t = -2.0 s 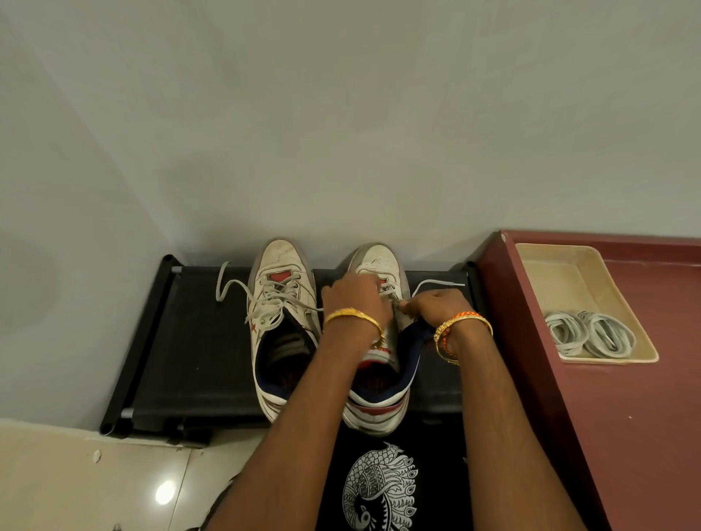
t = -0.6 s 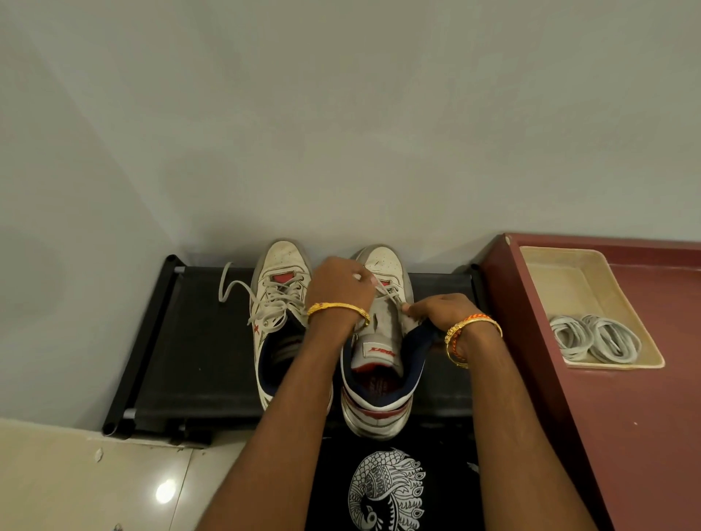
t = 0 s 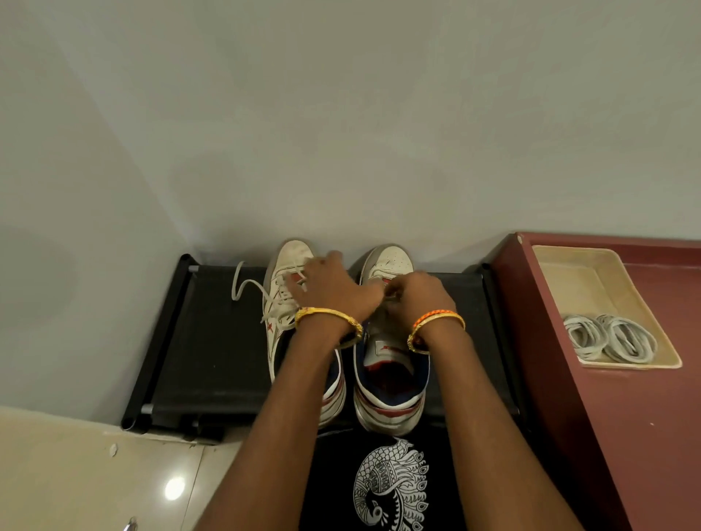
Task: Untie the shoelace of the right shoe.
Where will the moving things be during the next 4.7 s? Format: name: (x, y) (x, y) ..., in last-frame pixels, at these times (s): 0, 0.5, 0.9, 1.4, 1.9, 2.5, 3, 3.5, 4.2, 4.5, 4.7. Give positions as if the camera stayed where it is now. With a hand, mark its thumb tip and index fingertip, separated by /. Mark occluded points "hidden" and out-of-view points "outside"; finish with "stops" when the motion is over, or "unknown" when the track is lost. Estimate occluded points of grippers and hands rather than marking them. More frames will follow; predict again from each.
white shoelace: (388, 285) (380, 287) (400, 290) (381, 289) (427, 286) (386, 287) (418, 278) (396, 289) (409, 289) (413, 289) (419, 296)
left hand: (380, 283)/(346, 257) (381, 307)/(367, 303) (379, 307)/(366, 309) (377, 305)/(367, 307) (374, 307)/(367, 311) (377, 307)/(367, 310) (375, 307)/(365, 309) (373, 306)/(362, 307) (390, 282)/(396, 260) (392, 294)/(407, 279) (395, 303)/(409, 280)
right hand: (389, 296)/(385, 287) (395, 288)/(398, 287) (434, 283)/(431, 288) (382, 296)/(386, 292) (493, 266)/(487, 263) (399, 284)/(402, 281) (455, 254)/(445, 254) (411, 287)/(414, 289) (407, 298)/(419, 289) (419, 301)/(420, 304) (433, 312)/(428, 305)

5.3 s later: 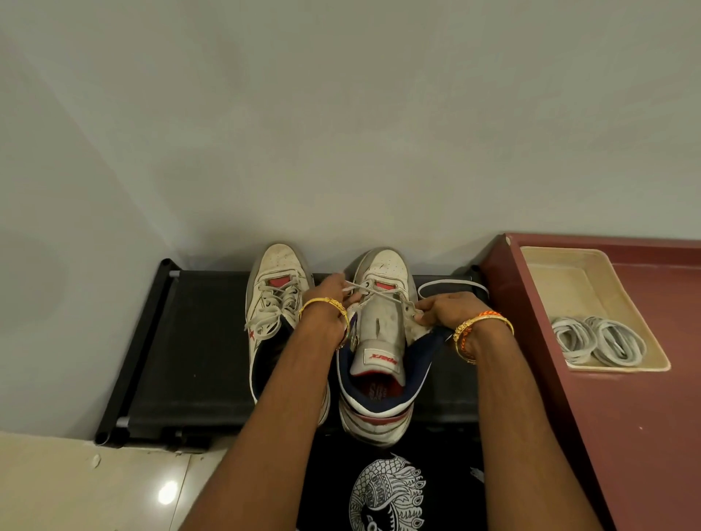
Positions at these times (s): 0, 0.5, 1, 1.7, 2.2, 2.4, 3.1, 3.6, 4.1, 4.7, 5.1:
white shoelace: (375, 290) (399, 296) (356, 269) (393, 296) (345, 286) (381, 294) (334, 292) (355, 285) (380, 288) (351, 286) (405, 287)
left hand: (345, 277)/(354, 281) (385, 304)/(381, 287) (320, 233)/(322, 233) (378, 282)/(378, 281) (284, 222)/(287, 223) (368, 288)/(359, 287) (284, 239)/(223, 233) (355, 305)/(350, 303) (353, 308)/(342, 304) stops
right hand: (418, 311)/(418, 305) (417, 314)/(409, 309) (418, 314)/(411, 308) (418, 308)/(416, 303) (417, 318)/(410, 310) (417, 316)/(411, 309) (408, 304)/(402, 303) (375, 292)/(374, 284) (435, 293)/(430, 290) (377, 284)/(380, 280) (468, 275)/(465, 274)

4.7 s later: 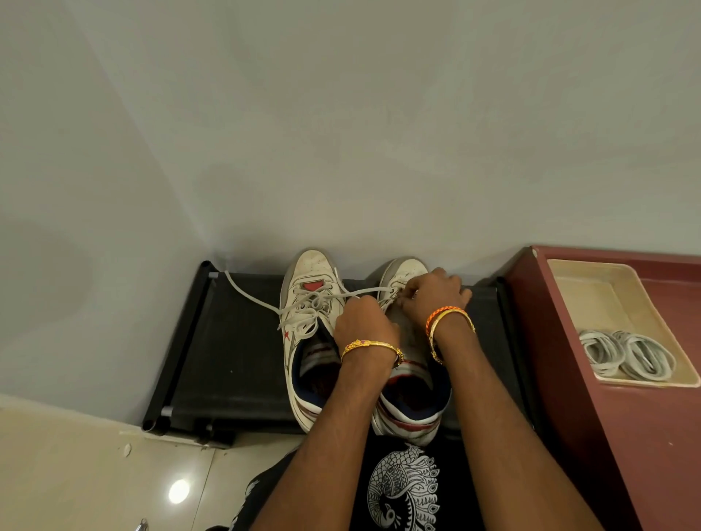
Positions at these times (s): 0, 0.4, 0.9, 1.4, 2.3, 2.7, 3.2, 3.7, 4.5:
white shoelace: (381, 291) (433, 295) (385, 292) (434, 296) (395, 295) (447, 310) (438, 300) (436, 300) (426, 292)
left hand: (384, 312)/(374, 309) (384, 314)/(372, 310) (388, 317)/(372, 309) (385, 315)/(371, 310) (386, 313)/(373, 311) (383, 317)/(368, 313) (400, 298)/(396, 287) (415, 289)/(416, 284) (412, 300)/(407, 285)
right hand: (406, 291)/(409, 287) (496, 284)/(493, 284) (395, 302)/(400, 292) (484, 290)/(482, 293) (426, 293)/(428, 296) (529, 300)/(542, 302) (435, 298)/(460, 289) (436, 323)/(441, 329) (436, 323)/(438, 326)

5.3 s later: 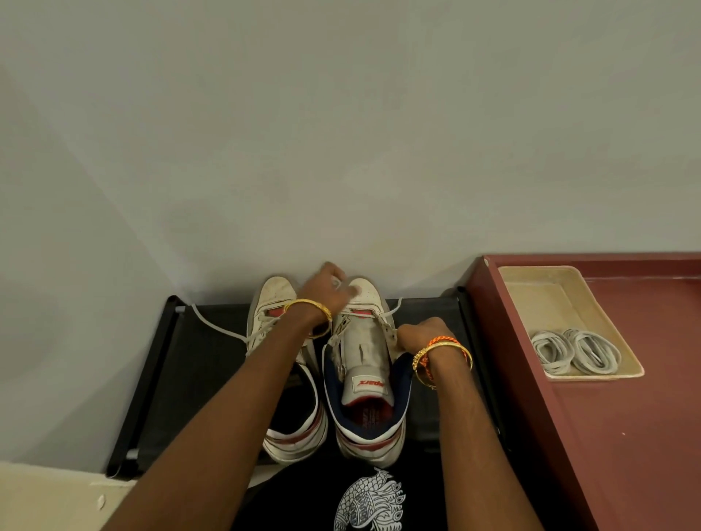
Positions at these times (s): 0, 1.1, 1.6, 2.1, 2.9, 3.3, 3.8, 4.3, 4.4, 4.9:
white shoelace: (356, 311) (376, 313) (356, 297) (360, 313) (325, 304) (353, 289) (318, 303) (323, 310) (323, 310) (349, 294)
left hand: (356, 287)/(346, 285) (368, 312)/(364, 300) (336, 276)/(339, 262) (362, 293)/(355, 282) (321, 230)/(327, 231) (356, 319)/(351, 305) (292, 253)/(255, 243) (339, 335)/(336, 339) (340, 337)/(337, 328) (341, 342)/(327, 320)
right hand: (398, 335)/(402, 344) (395, 334)/(402, 344) (396, 332)/(400, 344) (386, 330)/(395, 340) (388, 334)/(395, 339) (387, 331)/(395, 338) (374, 316)/(380, 316) (352, 312)/(349, 311) (351, 312)/(350, 313) (368, 266)/(371, 263)

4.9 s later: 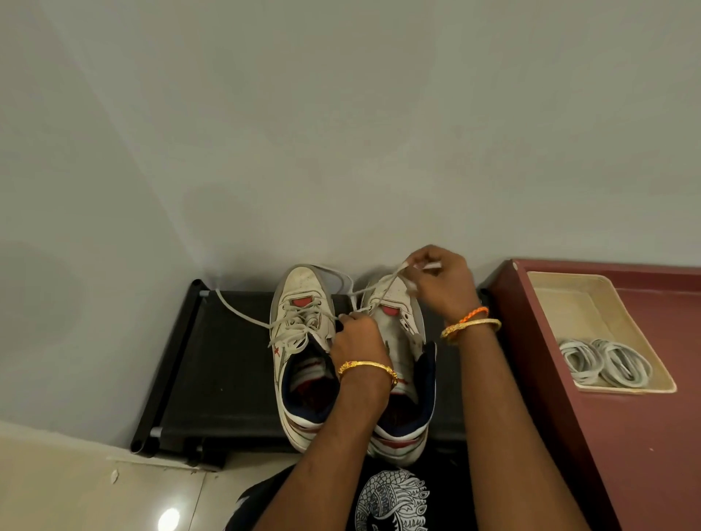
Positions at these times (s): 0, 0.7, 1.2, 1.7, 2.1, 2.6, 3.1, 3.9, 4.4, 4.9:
white shoelace: (379, 289) (364, 306) (367, 301) (372, 305) (367, 302) (411, 281) (371, 304) (440, 310) (546, 226) (513, 253)
left hand: (366, 337)/(351, 314) (368, 335)/(362, 326) (368, 336)/(359, 327) (369, 336)/(361, 328) (366, 335)/(360, 326) (373, 338)/(359, 326) (367, 335)/(358, 325) (382, 330)/(364, 301) (361, 248)/(372, 249) (602, 298)/(560, 208)
right hand: (400, 262)/(405, 259) (386, 307)/(380, 303) (406, 290)/(413, 299) (405, 274)/(402, 275) (387, 314)/(398, 305) (449, 246)/(451, 247) (384, 316)/(394, 313) (452, 257)/(461, 267) (621, 119)/(678, 130) (635, 188)/(630, 242)

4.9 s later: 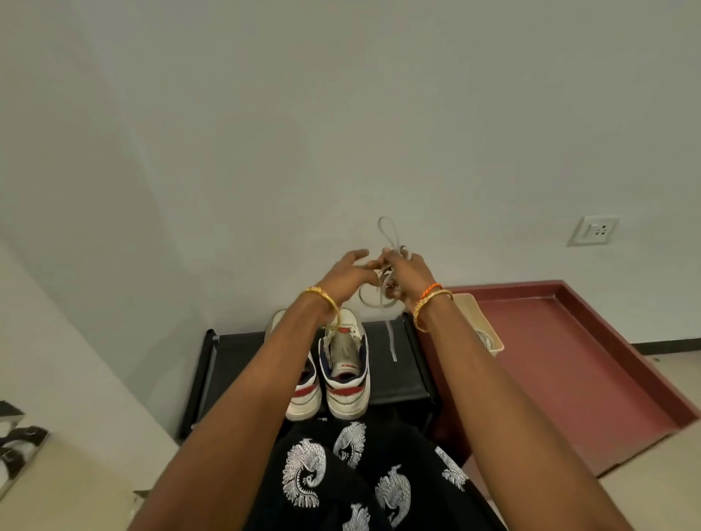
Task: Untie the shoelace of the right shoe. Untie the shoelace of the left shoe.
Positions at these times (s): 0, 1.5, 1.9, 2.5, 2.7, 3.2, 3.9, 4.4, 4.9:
white shoelace: (386, 279) (524, 376) (508, 384) (508, 384) (508, 384) (508, 384) (508, 384) (508, 384) hidden
white shoelace: (283, 343) (283, 343) (283, 343) (283, 343) (283, 343) (288, 349) (305, 337) (295, 340) (294, 335)
white sneaker with navy lining: (344, 363) (350, 350) (348, 349) (341, 356) stops
left hand: (379, 282)/(373, 258) (378, 367)/(361, 368) (367, 366)/(357, 371) (286, 371)/(274, 354) (285, 365)/(284, 353) (291, 364)/(282, 342) (293, 365)/(287, 359) (297, 343)/(293, 340) (283, 323)/(271, 308)
right hand: (385, 250)/(379, 265) (513, 351)/(516, 358) (534, 366)/(532, 361) (330, 324)/(327, 324) (305, 328)/(296, 328) (289, 340)/(293, 347) (347, 289)/(346, 289) (293, 349)/(292, 334) (290, 338)/(292, 335)

